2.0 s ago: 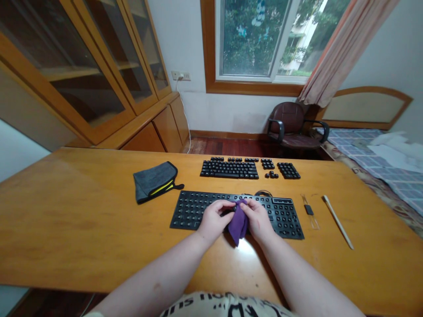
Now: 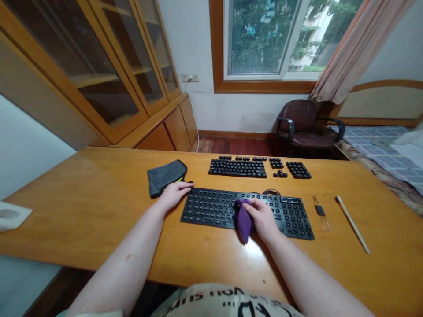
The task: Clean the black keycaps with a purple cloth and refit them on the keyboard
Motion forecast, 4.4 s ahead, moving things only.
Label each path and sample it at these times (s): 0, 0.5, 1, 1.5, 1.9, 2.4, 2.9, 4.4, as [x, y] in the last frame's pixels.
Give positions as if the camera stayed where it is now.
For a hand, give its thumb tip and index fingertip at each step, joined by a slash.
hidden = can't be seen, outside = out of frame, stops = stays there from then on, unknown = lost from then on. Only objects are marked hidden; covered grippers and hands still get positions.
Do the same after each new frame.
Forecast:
left hand: [192, 189]/[193, 185] [192, 189]/[194, 186] [192, 190]/[194, 187] [192, 190]/[195, 188] [194, 190]/[196, 186] [192, 188]/[193, 185] [193, 190]/[196, 188] [213, 156]/[214, 156]

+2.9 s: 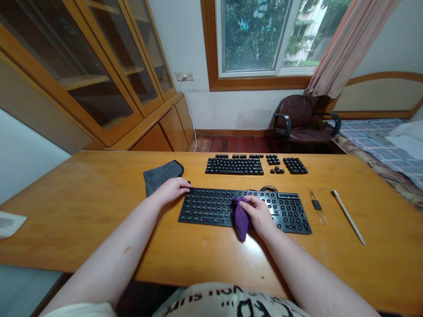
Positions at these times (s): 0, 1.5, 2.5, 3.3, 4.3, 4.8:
black keycap: [217, 156] [217, 156] [217, 147] [233, 202] stops
left hand: [190, 190]/[193, 188] [210, 155]/[210, 155] [219, 149]/[217, 148] [236, 206]/[233, 201] [237, 211]/[236, 206] [237, 208]/[235, 201]

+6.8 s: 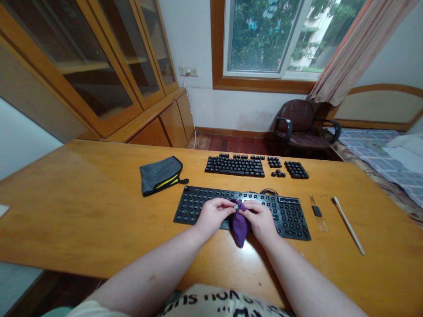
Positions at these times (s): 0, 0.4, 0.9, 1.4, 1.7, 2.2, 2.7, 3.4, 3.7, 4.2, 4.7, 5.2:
black keycap: [236, 207] [237, 206] hidden hidden hidden [238, 204] [222, 194] [196, 186] stops
left hand: [236, 210]/[235, 206] [238, 212]/[235, 204] [235, 212]/[239, 210] [235, 212]/[239, 209] [236, 212]/[240, 210] [233, 207]/[240, 200] [224, 198]/[225, 189] [194, 186]/[197, 184] [195, 188]/[199, 185] stops

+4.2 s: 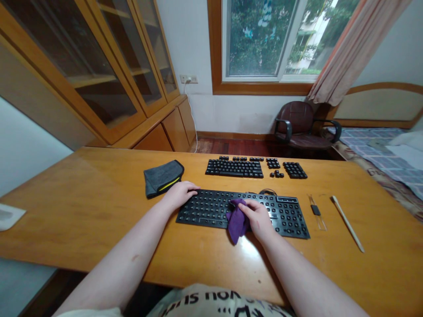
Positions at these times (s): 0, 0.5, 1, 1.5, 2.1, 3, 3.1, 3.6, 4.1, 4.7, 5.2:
black keycap: [221, 158] [221, 158] [221, 158] [221, 158] [221, 156] [232, 178] [231, 188] [235, 201] [235, 202] stops
left hand: [197, 192]/[200, 189] [197, 190]/[200, 189] [198, 190]/[200, 188] [213, 158]/[214, 158] [221, 157]/[222, 156] [231, 181]/[232, 175] [230, 192]/[231, 184] [235, 206]/[234, 200] [234, 205]/[232, 202] stops

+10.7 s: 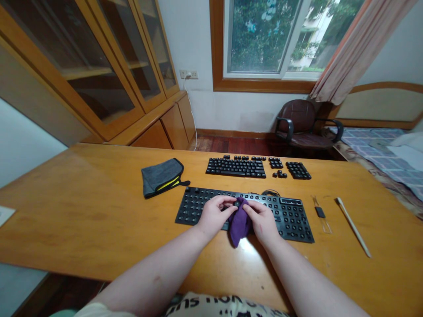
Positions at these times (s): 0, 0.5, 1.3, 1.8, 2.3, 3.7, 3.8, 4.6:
black keycap: [237, 203] [239, 207] [235, 201] [200, 184] [202, 187] [200, 190] stops
left hand: [236, 208]/[236, 201] [236, 213]/[239, 208] [233, 205]/[236, 198] [201, 187]/[202, 184] [202, 188]/[204, 186] [204, 192]/[206, 190] stops

